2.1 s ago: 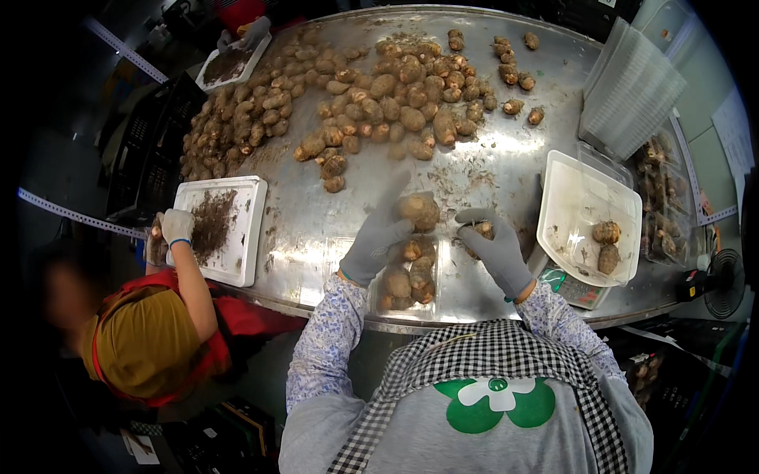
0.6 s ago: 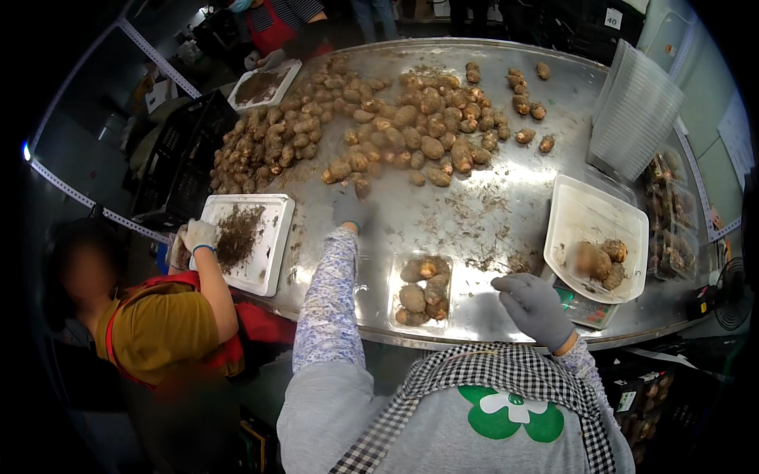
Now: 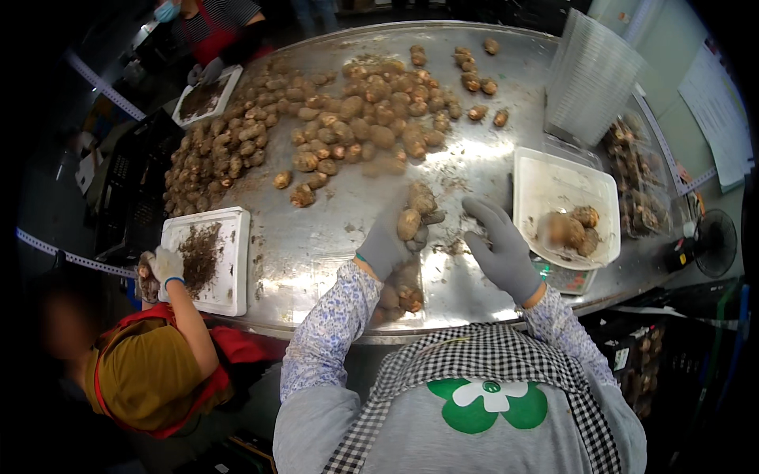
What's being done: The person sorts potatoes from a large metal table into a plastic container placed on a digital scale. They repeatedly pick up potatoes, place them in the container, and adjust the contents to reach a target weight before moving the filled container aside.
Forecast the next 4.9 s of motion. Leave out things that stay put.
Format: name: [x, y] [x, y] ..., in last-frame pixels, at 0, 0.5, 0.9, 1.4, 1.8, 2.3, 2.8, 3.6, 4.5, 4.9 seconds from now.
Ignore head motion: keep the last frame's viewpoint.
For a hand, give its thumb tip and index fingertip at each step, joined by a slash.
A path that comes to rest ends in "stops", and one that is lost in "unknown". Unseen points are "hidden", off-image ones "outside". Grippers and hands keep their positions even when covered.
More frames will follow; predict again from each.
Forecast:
rough round potato: [420, 199] [494, 248] [566, 239] [573, 236] [569, 207] stops
oval ridged potato: [408, 223] [464, 271] [531, 227] [480, 245] [440, 257] [375, 270] stops
round potato with pale tip: [302, 197] [302, 197] [302, 197] [302, 197] [302, 197] [302, 197] [325, 185] [475, 253] [557, 203] [557, 203]
small oval potato: hidden hidden hidden hidden hidden hidden hidden [343, 187] [343, 187] [335, 169]
left hand: [401, 186]/[423, 198] [480, 282]/[477, 230] [531, 195]/[536, 198] [576, 259]/[569, 216] [449, 268]/[431, 241] [347, 248]/[323, 230] [333, 194]/[322, 180] [464, 242]/[479, 232] [418, 180]/[389, 148] [339, 183]/[321, 159]
right hand: [469, 239]/[467, 204] [488, 263]/[491, 224] [555, 256]/[565, 227] [583, 252]/[577, 250] [496, 278]/[493, 270] [438, 284]/[433, 265] [450, 274]/[447, 263] [471, 260]/[480, 234] [560, 269]/[557, 257] [493, 264]/[488, 255]

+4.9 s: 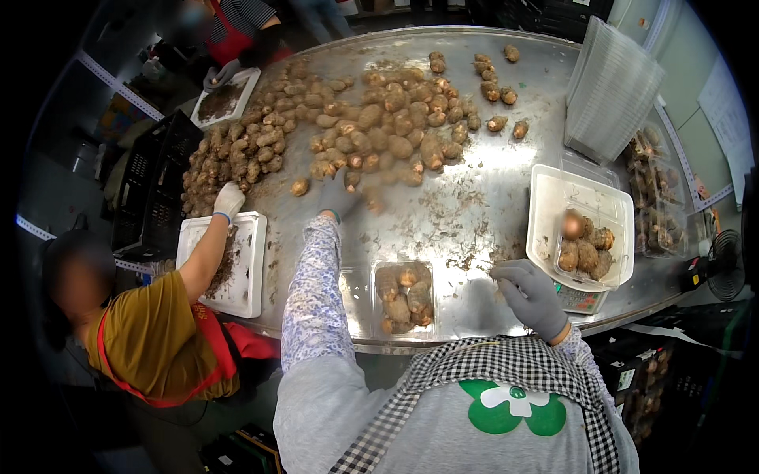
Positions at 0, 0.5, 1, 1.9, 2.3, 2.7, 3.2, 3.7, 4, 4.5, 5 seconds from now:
small oval potato: [352, 179] [390, 211] [497, 254] [585, 234] [588, 239] [588, 239] [588, 239] [588, 239] [588, 239] hidden hidden
long potato with pink tip: [374, 200] [374, 200] [374, 200] [374, 200] [374, 200] [374, 200] [397, 191] [435, 193] [505, 220] [560, 227] [598, 238]
left hand: [356, 192]/[339, 167] [398, 197]/[405, 186] [497, 266]/[493, 228] [577, 270]/[570, 223] [514, 219]/[499, 195] [367, 202]/[348, 192] [405, 204]/[387, 191] [432, 203]/[431, 192] [492, 216]/[503, 217] [567, 243]/[556, 213] [575, 236]/[580, 207]
right hand: [502, 285]/[498, 276] [497, 286]/[491, 277] [508, 273]/[512, 241] [606, 255]/[620, 233] [644, 267]/[652, 253] [642, 256]/[646, 242] [645, 259]/[645, 247] [639, 253]/[637, 244] [622, 254]/[626, 238] [584, 241]/[598, 213] [653, 243]/[656, 227]

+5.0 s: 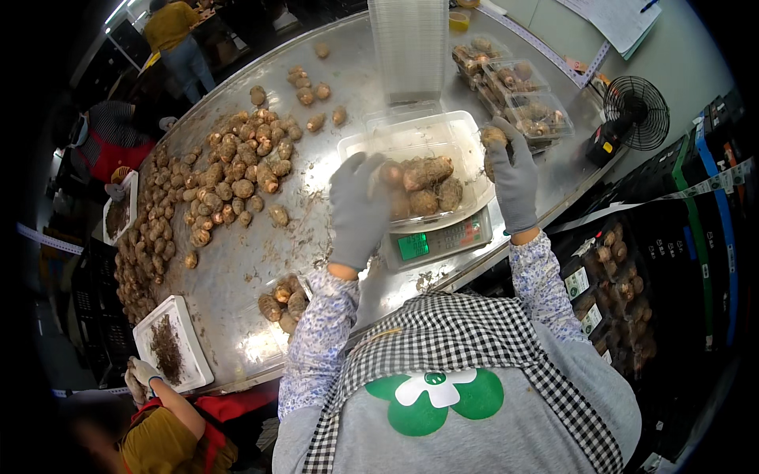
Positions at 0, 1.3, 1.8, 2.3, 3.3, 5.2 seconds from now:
clear plastic clamshell container: [423, 187] [420, 190] [418, 192] [431, 189] [530, 94] [539, 93]
small round potato: hidden [338, 250] [357, 229] [374, 254] [468, 159] [444, 178]
left hand: [386, 185]/[379, 157] [341, 222]/[339, 210] [376, 219]/[376, 228] [392, 222]/[392, 229] [481, 152]/[486, 131] [443, 190]/[451, 161]
right hand: [487, 142]/[492, 124] [478, 141]/[463, 130] [478, 200]/[472, 181] [488, 201]/[482, 189] [568, 86]/[572, 75] [463, 233]/[459, 221]

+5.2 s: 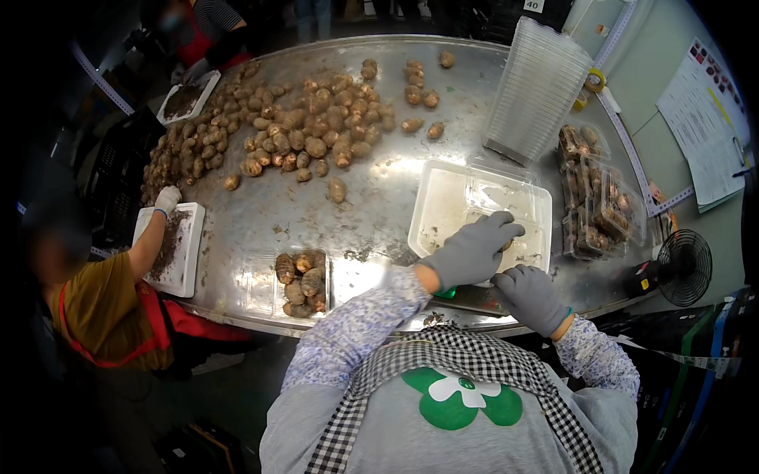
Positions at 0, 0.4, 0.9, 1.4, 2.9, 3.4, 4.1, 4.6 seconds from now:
long ridged potato: hidden hidden hidden [347, 193] [364, 272] [505, 244] [477, 249] [477, 249]
left hand: [501, 252]/[520, 231] [412, 224]/[416, 206] [265, 253]/[270, 242] [298, 229]/[308, 214] [352, 299]/[356, 257] [384, 281]/[388, 254] [364, 174]/[346, 144] [379, 161]/[369, 140]
right hand: [495, 296]/[497, 284] [446, 219]/[447, 204] [337, 162]/[352, 139] [353, 199]/[357, 176] [377, 294]/[386, 251] [523, 258]/[529, 242] [423, 287]/[415, 273] [427, 283]/[420, 268]

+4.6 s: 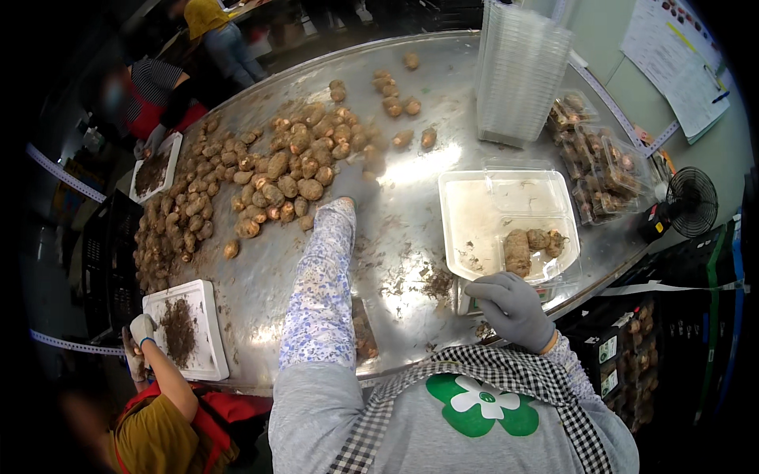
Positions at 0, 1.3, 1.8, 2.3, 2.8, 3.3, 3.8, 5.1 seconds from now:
round tan potato: hidden [445, 283] [463, 281] [459, 289] [508, 254] [557, 264] stops
round brown potato: hidden [413, 293] [412, 294] [419, 291] [414, 285] [434, 282] [441, 289] [536, 256]
oval tan potato: hidden [411, 342] [412, 339] [413, 326] [415, 326] [431, 327] [437, 331] hidden
left hand: [378, 185]/[360, 166] [393, 299]/[419, 284] [395, 298]/[415, 275] [414, 304]/[421, 280] [393, 284]/[425, 276] [421, 284]/[451, 282] [426, 294]/[452, 284] [386, 277]/[391, 265]
right hand: [481, 303]/[472, 291] [461, 299]/[451, 268] [486, 273]/[455, 289] [459, 306]/[460, 272] [507, 272]/[514, 242] [491, 291]/[489, 259] [458, 311]/[449, 272] [545, 255]/[539, 231]

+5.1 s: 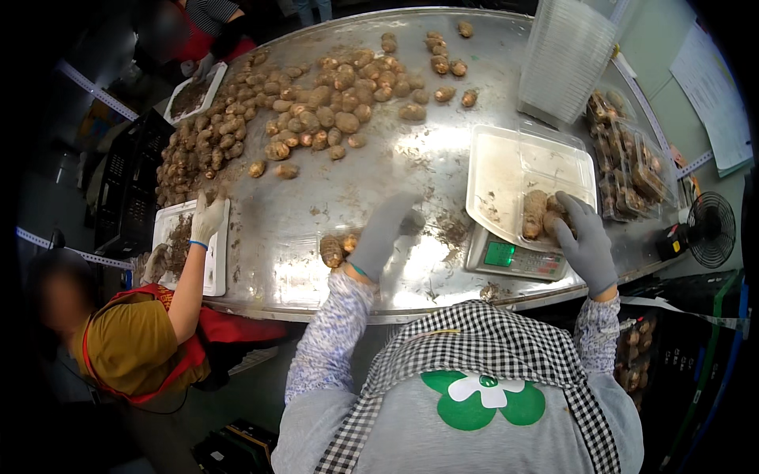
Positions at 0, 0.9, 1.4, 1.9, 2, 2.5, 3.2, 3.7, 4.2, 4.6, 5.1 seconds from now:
large oblong potato: hidden hidden [399, 172] [462, 215] [460, 227] [563, 207] [561, 198] stops
left hand: [403, 210]/[410, 200] [356, 118]/[343, 116] [376, 160]/[407, 157] [447, 213]/[464, 199] [452, 223]/[464, 208] [562, 219]/[558, 180] [428, 192]/[427, 183] [447, 192]/[446, 183] [523, 201]/[525, 183] [490, 204]/[493, 189] [313, 181]/[306, 174]
right hand: [563, 221]/[561, 196] [496, 234]/[490, 217] [467, 214]/[463, 188] [470, 231]/[479, 191] [479, 241]/[486, 202] [627, 225]/[625, 206] [635, 221]/[628, 206] [615, 219]/[610, 210] [590, 192]/[596, 173] [527, 232]/[539, 223] [542, 225]/[551, 221]

